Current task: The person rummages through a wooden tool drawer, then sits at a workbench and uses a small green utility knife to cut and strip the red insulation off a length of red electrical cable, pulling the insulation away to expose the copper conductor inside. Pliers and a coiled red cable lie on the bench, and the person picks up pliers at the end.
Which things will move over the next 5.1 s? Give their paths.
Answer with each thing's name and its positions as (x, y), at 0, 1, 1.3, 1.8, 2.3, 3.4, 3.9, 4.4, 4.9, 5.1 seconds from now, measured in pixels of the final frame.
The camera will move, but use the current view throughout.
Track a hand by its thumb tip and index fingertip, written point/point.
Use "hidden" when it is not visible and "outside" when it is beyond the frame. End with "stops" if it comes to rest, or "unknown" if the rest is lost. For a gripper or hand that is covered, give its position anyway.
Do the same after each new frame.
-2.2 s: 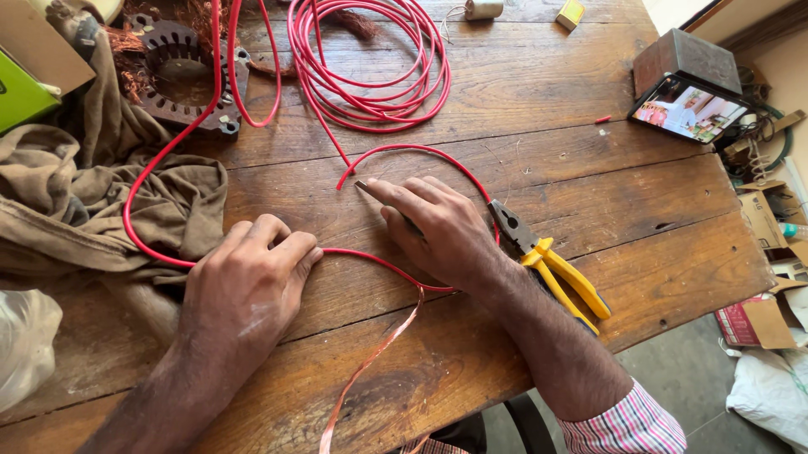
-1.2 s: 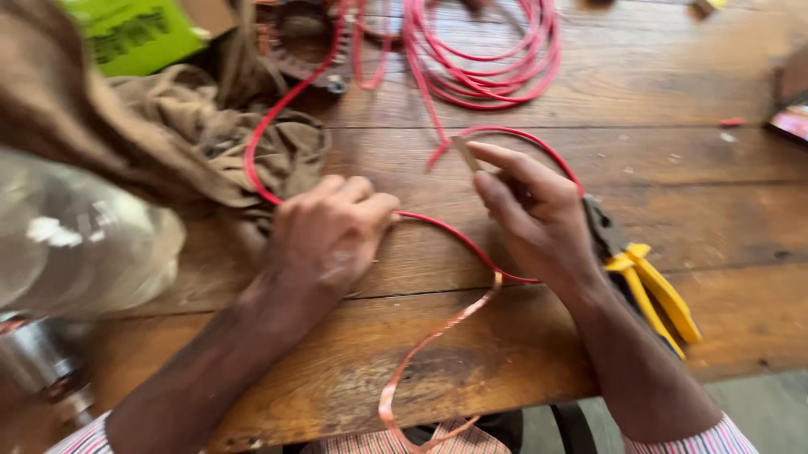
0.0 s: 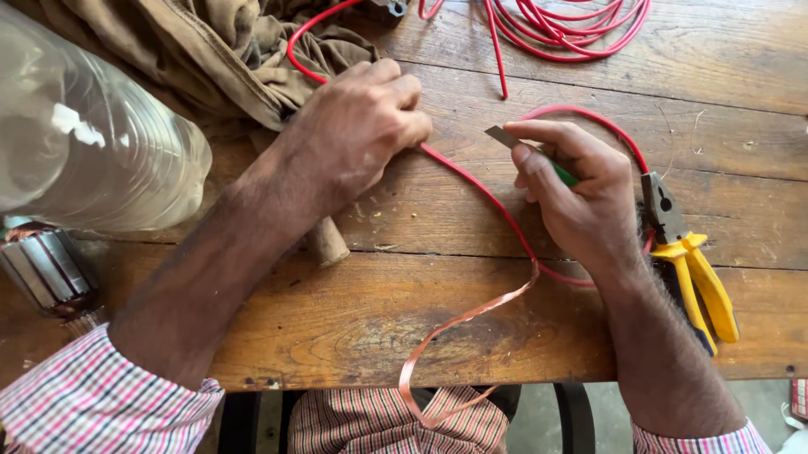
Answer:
green utility knife: (537, 155) (506, 175) (505, 177) (505, 176) (502, 183) (460, 160) (460, 162) (465, 166) stops
partly stripped red cable with exposed copper: (470, 179) (459, 160) stops
left hand: (406, 129)/(410, 132) (445, 149)/(407, 137) stops
right hand: (520, 152)/(509, 130) (481, 168)/(476, 146) (479, 167)/(476, 150) (478, 163)/(473, 150) (479, 168)/(465, 147) (478, 177)/(463, 157) (480, 179)/(464, 158) (486, 183)/(470, 160) (487, 194)/(471, 165) (489, 195)/(473, 164)

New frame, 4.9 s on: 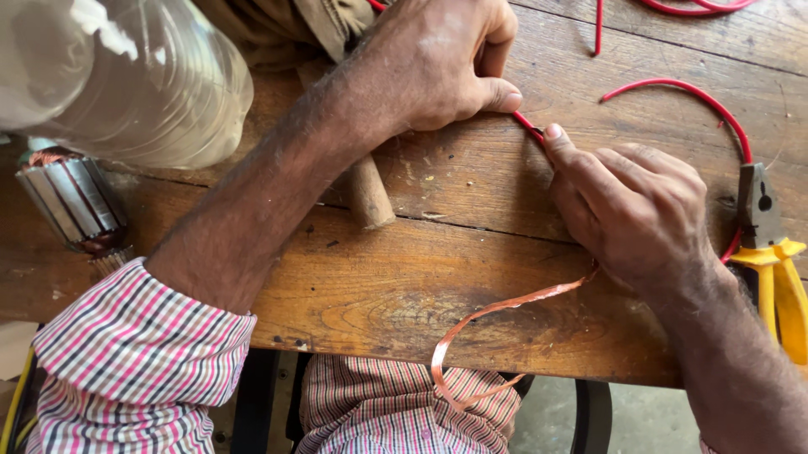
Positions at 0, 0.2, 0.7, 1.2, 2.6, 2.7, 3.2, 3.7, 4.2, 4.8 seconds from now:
green utility knife: (542, 132) (543, 135) (546, 139) (551, 146) (560, 162) (560, 160) (565, 168) (568, 172) (599, 224) (577, 193)
partly stripped red cable with exposed copper: (529, 127) (530, 127) (528, 128) (531, 131) (534, 135) (535, 135) (538, 139) (539, 143) (542, 146) (544, 152)
right hand: (557, 168)/(548, 131) (559, 169)/(550, 130) (561, 176)/(556, 133) (567, 179)/(564, 144) (575, 192)/(569, 157) (576, 193)/(569, 158) (584, 198)/(579, 165) (583, 212)/(581, 171) (586, 212)/(581, 185) (591, 224)/(589, 190)

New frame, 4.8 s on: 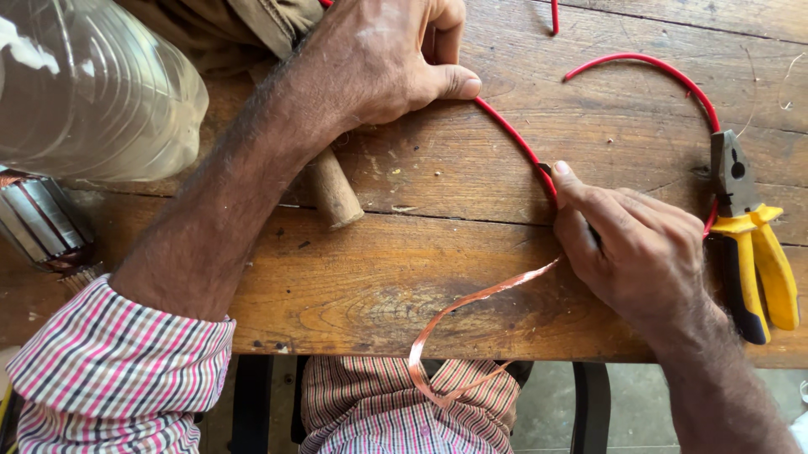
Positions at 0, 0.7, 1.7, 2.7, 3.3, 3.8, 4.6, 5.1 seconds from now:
green utility knife: (549, 172) (551, 176) (557, 185) (559, 192) (559, 197) (563, 206) (569, 219) (568, 225)
partly stripped red cable with exposed copper: (514, 134) (515, 135) (517, 139) (520, 145) (521, 149) (522, 151) stops
right hand: (567, 202)/(560, 168) (568, 213)/(562, 174) (575, 221)/(566, 183) (576, 235)/(571, 189) (571, 241)/(570, 204) (571, 248)/(574, 209) (578, 258)/(579, 223) (579, 266)/(579, 235)

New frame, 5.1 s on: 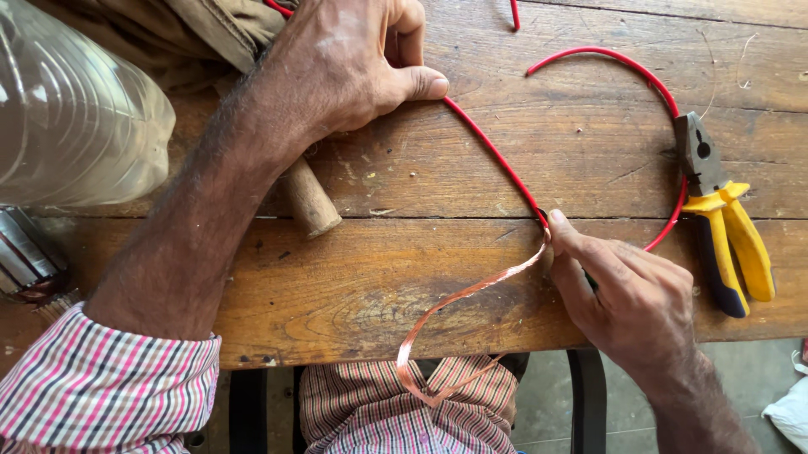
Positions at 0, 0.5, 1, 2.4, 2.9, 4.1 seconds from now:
green utility knife: (545, 216) (549, 224) (552, 232) (607, 171) (592, 93) (607, 105)
partly stripped red cable with exposed copper: (495, 153) (497, 154) (497, 155) (495, 153) (501, 33) (427, 115)
left hand: (445, 93)/(404, 77) (444, 91)/(404, 78) (445, 92)/(404, 74) (438, 90)/(399, 71) outside outside
right hand: (559, 255)/(556, 224) (561, 260)/(558, 226) (566, 269)/(563, 233) (595, 177)/(612, 145) (541, 116)/(552, 135) (459, 78)/(503, 34)

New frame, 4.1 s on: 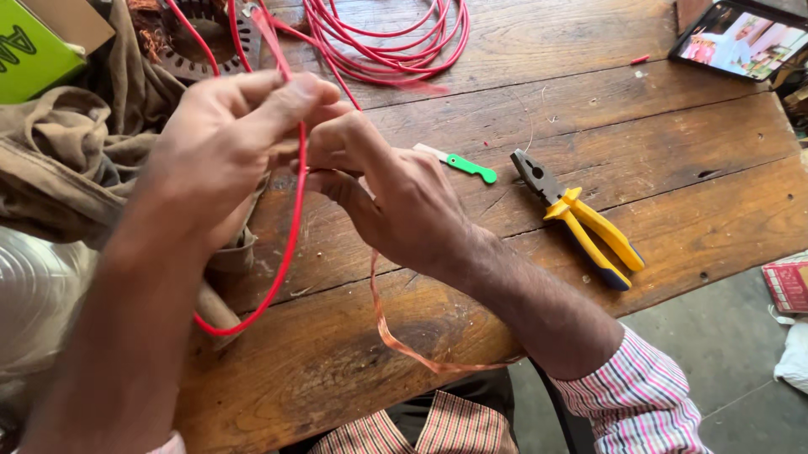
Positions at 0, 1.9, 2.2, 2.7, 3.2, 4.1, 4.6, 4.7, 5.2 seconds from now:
green utility knife: (457, 163) (457, 163) (457, 163) (457, 163) (455, 152) (507, 125) (729, 267) (688, 291) (634, 349)
partly stripped red cable with exposed copper: (299, 208) (344, 125) (344, 122) (373, 175) (367, 161) (383, 147) (445, 200) (457, 221) (424, 219)
left hand: (304, 76)/(335, 92) (330, 4)/outside (364, 165)/(338, 123) (327, 190)/(346, 157) (312, 174)/(337, 150) (338, 151)/(320, 144) (339, 185)/(329, 167) (341, 192)/(332, 179) (357, 174)/(337, 172)
right hand: (314, 177)/(329, 144) (492, 241)/(460, 227) (434, 294)/(418, 264) (475, 147)/(481, 140) (463, 156)/(469, 144) (509, 147)/(523, 128) (724, 257)/(706, 260) (693, 291)/(680, 288) (637, 353)/(625, 341)

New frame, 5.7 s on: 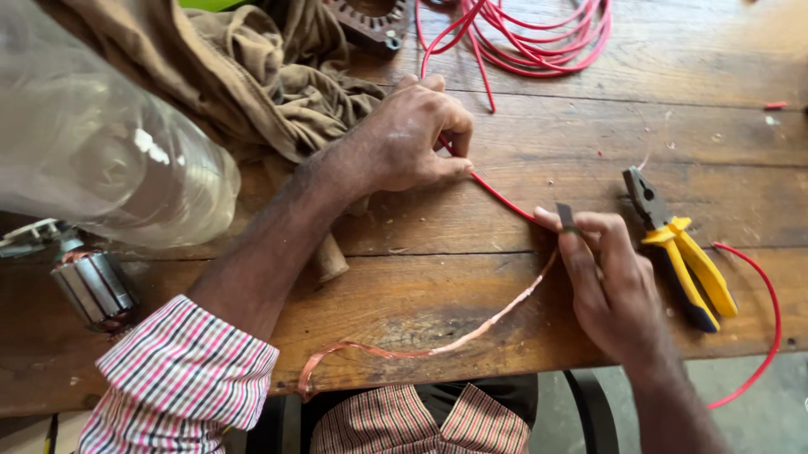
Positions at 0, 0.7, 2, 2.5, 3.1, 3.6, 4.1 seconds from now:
green utility knife: (569, 227) (567, 228) (484, 155) (481, 155) (480, 155) (478, 155) (475, 160)
partly stripped red cable with exposed copper: (508, 202) (507, 227) (454, 146) (452, 144) (450, 142) (447, 142) (443, 141)
left hand: (465, 173)/(451, 159) (462, 176)/(432, 140) (440, 129)/(430, 118) (441, 126)/(429, 115) (439, 126)/(429, 115) (440, 126)/(429, 112) (444, 125)/(424, 107)
right hand: (572, 243)/(578, 227) (567, 243)/(560, 229) (464, 146)/(466, 130) (462, 144)/(460, 125) (462, 144)/(459, 126) (458, 146)/(453, 130) (455, 151)/(454, 138)

